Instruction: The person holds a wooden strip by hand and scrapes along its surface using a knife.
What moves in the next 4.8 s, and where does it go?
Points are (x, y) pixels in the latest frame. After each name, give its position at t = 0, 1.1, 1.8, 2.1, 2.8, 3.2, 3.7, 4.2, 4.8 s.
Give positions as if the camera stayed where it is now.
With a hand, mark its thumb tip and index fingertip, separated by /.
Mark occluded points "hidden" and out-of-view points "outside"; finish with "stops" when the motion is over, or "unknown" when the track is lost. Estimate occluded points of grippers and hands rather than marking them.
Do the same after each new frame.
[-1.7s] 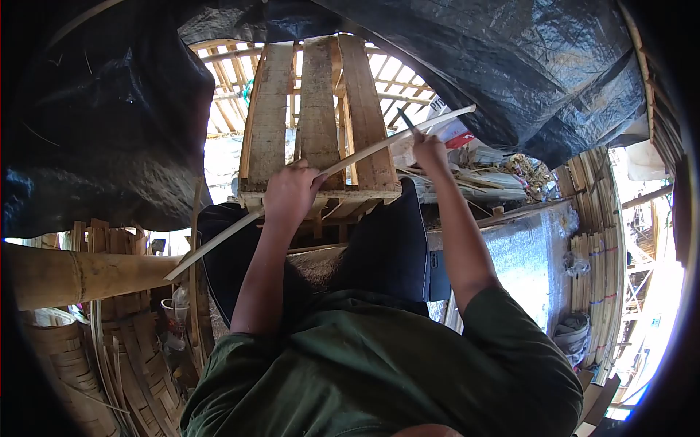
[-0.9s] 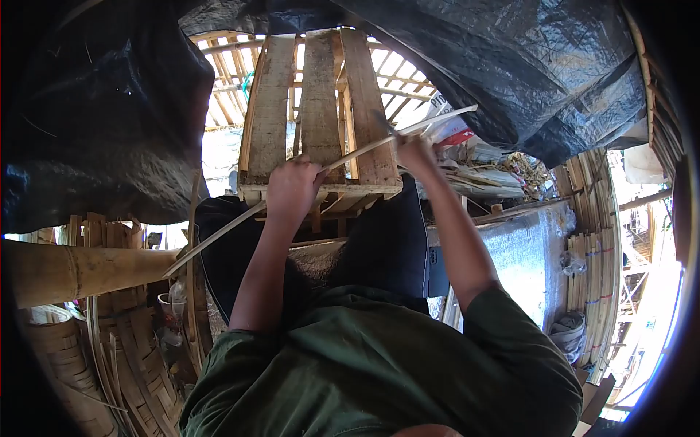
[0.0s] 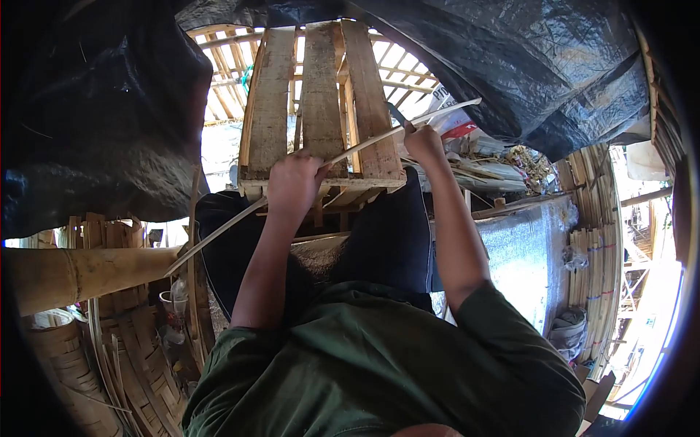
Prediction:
long thin bamboo strip: (331, 162) (327, 164) (328, 164) (329, 163) (328, 165) (328, 163) (336, 156) (345, 147) (348, 146)
knife with pink handle: (407, 126) (367, 139) (387, 132) (385, 134) (355, 145) (386, 122) (414, 108) (397, 127) (384, 129)
left hand: (329, 167)/(314, 171) (328, 168)/(313, 172) (328, 167)/(313, 172) (328, 168)/(313, 171) (327, 167)/(312, 171) (325, 170)/(318, 171) (312, 172)/(305, 170) (319, 165)/(311, 161) (319, 165)/(309, 161)
right hand: (394, 123)/(402, 142) (375, 136)/(385, 151) (385, 134)/(390, 157) (382, 134)/(388, 155) (366, 142)/(374, 163) (379, 130)/(389, 143) (408, 121)/(415, 130) (406, 126)/(410, 143) (395, 128)/(399, 146)

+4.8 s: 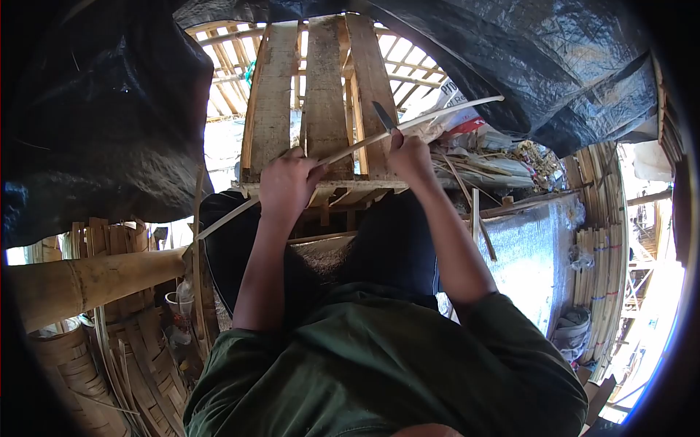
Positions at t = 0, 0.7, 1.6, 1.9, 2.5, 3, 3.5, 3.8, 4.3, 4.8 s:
long thin bamboo strip: (354, 147) (350, 149) (349, 151) (349, 152) (350, 152) (350, 152) (350, 151) (352, 152) (365, 147) (368, 141)
knife with pink handle: (392, 128) (402, 126) (395, 128) (405, 127) (380, 135) (370, 140) (365, 139) (408, 123) (425, 108) (416, 127)
left hand: (324, 168)/(314, 163) (324, 168)/(314, 164) (324, 169)/(313, 166) (324, 170)/(315, 166) (324, 170)/(314, 170) (325, 170)/(317, 167) (325, 170)/(317, 163) (324, 171)/(317, 167) (308, 184)/(306, 176) (311, 171)/(305, 164)
right hand: (403, 127)/(407, 146) (401, 127)/(404, 149) (386, 129)/(395, 151) (397, 129)/(404, 146) (392, 132)/(400, 150) (379, 136)/(392, 158) (374, 137)/(384, 158) (403, 118)/(410, 139) (416, 119)/(421, 125) (422, 127)/(420, 143)

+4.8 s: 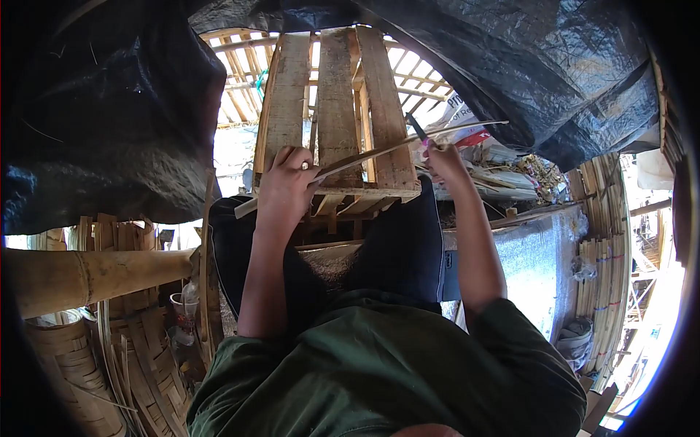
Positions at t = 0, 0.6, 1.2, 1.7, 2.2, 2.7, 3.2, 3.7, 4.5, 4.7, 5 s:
knife with pink handle: (424, 139) (426, 141) (405, 143) (398, 147) (403, 144) (412, 143) (373, 154) (404, 147) (400, 151) (362, 159) (350, 167)
right hand: (430, 139)/(428, 155) (426, 145)/(427, 166) (413, 146)/(420, 165) (412, 153)/(417, 159) (410, 155)/(413, 153) (410, 151)/(413, 152) (387, 161)/(387, 161) (404, 156)/(405, 156) (393, 161)/(395, 162) (373, 168)/(375, 165) (359, 177)/(362, 176)

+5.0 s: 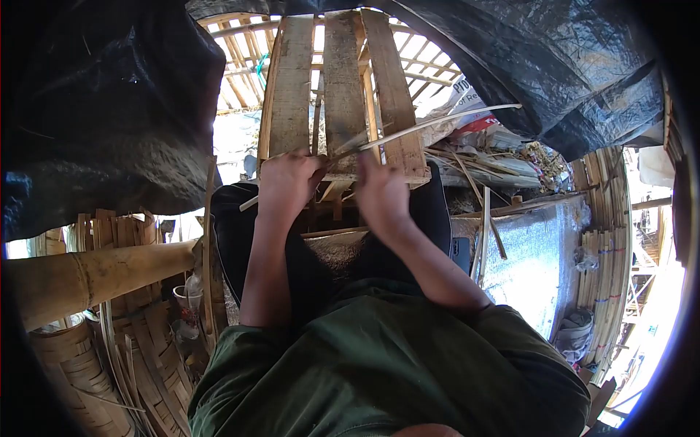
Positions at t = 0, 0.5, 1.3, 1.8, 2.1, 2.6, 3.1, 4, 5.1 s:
knife with pink handle: (360, 152) (398, 139) (361, 149) (440, 95) (434, 174) (430, 118) (440, 170) (435, 147) (419, 195)
right hand: (370, 163)/(372, 161) (393, 147)/(404, 145) (350, 158)/(364, 174) (445, 101)/(437, 112) (447, 174)/(445, 178) (437, 130)/(438, 132) (452, 178)/(452, 185) (448, 151)/(443, 150) (436, 194)/(435, 201)

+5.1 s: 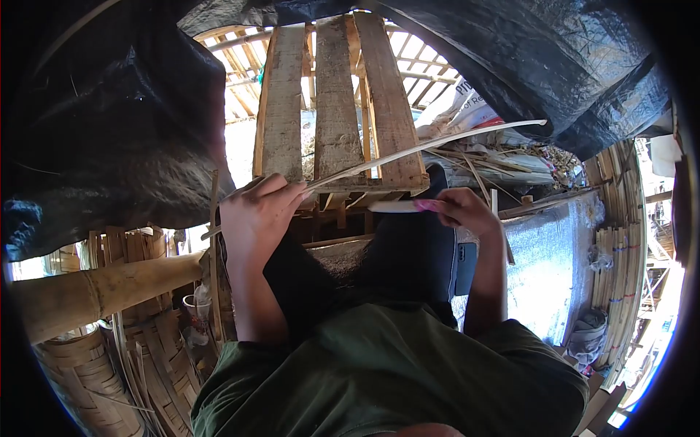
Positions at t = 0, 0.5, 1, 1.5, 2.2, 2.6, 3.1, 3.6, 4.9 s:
long thin bamboo strip: (383, 161) (387, 169) (379, 172) (378, 173) (384, 168) (390, 167) (395, 159) (399, 148) (402, 129)
knife with pink handle: (417, 205) (369, 170) (357, 179) (383, 172) (429, 162) (461, 148) (444, 168) (486, 185) (429, 133)
left hand: (304, 196)/(299, 187) (306, 204)/(302, 194) (305, 204)/(299, 196) (305, 204)/(299, 197) (307, 200)/(300, 194) (309, 198)/(304, 190) (314, 192)/(309, 184) (320, 183)/(316, 178) (338, 161)/(330, 162)
right hand: (434, 204)/(434, 210) (375, 181)/(385, 187) (369, 191)/(382, 198) (391, 185)/(400, 192) (440, 174)/(442, 181) (468, 159)/(462, 169) (447, 169)/(441, 180) (477, 183)/(476, 184) (426, 143)/(429, 142)

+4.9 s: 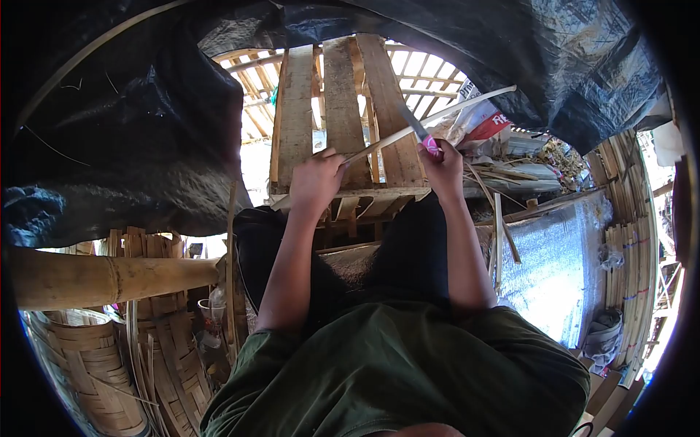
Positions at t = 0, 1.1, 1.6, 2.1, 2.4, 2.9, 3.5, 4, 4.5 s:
long thin bamboo strip: (399, 134) (379, 143) stops
knife with pink handle: (424, 138) (389, 134) (422, 134) (424, 131) (416, 133) (399, 136) (379, 139) stops
left hand: (344, 166)/(337, 167) (327, 176)/(320, 175) stops
right hand: (422, 147)/(426, 146) (390, 138)/(396, 139) (425, 135)/(434, 151) (422, 130)/(432, 149) (418, 132)/(430, 148) (408, 129)/(418, 148) (386, 134)/(397, 153) (385, 137)/(394, 152) (382, 148)/(390, 158)

